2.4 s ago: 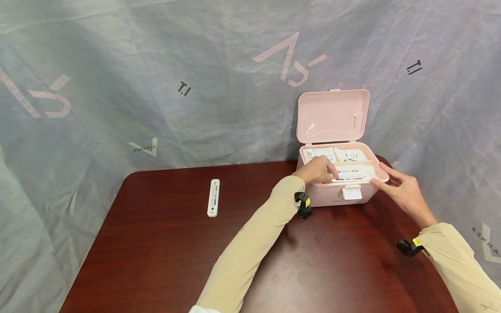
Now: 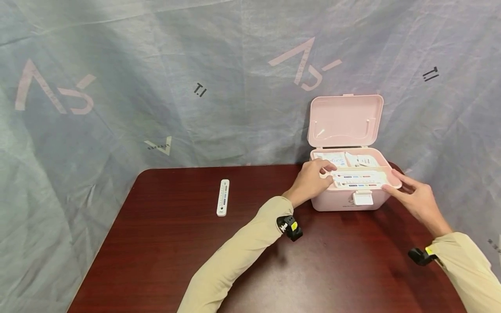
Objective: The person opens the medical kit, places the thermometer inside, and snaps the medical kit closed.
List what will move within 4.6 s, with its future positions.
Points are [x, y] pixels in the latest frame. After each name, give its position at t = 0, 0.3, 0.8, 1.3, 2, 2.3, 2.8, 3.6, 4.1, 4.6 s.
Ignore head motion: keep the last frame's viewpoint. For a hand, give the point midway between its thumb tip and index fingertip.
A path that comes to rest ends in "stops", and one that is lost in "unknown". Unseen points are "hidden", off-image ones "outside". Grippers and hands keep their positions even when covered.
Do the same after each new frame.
left hand: [335, 174] [331, 175] [323, 177] [314, 180] [306, 184] [304, 185] [302, 189] [290, 194] [281, 197] [271, 200]

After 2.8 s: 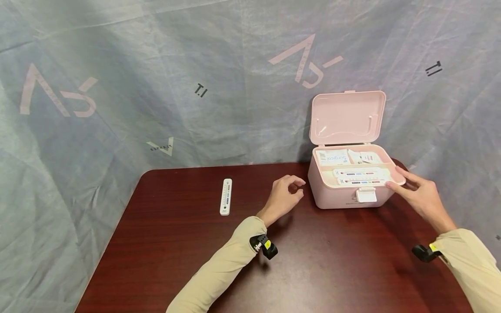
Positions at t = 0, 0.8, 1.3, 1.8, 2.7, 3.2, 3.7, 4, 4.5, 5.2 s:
left hand: [304, 188] [292, 192] [283, 195] [274, 199] [260, 203] [253, 204] [245, 204] [239, 205] [228, 205] [226, 204]

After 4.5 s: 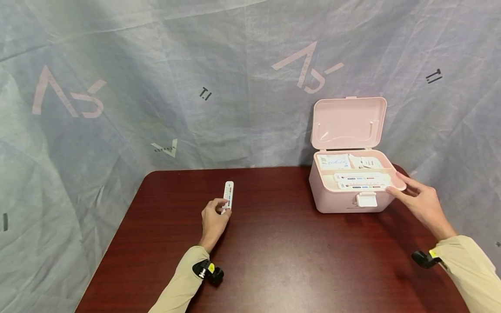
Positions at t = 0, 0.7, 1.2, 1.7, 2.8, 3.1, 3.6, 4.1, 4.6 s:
white thermometer case: [228, 198] [227, 198] [229, 197] [232, 196] [248, 186] [252, 184] [258, 182] [265, 182] [270, 180]
left hand: [229, 206] [227, 205] [226, 208] [228, 206] [243, 197] [246, 195] [251, 194] [257, 193] [263, 192]

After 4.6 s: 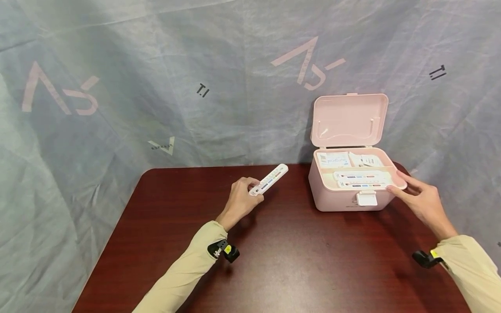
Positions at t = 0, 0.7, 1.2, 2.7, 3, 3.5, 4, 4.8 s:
white thermometer case: [268, 180] [277, 180] [283, 178] [301, 175] [306, 175] [313, 175] [319, 175] [328, 175]
left hand: [261, 191] [269, 190] [274, 189] [293, 184] [296, 184] [303, 182] [308, 181] [317, 180]

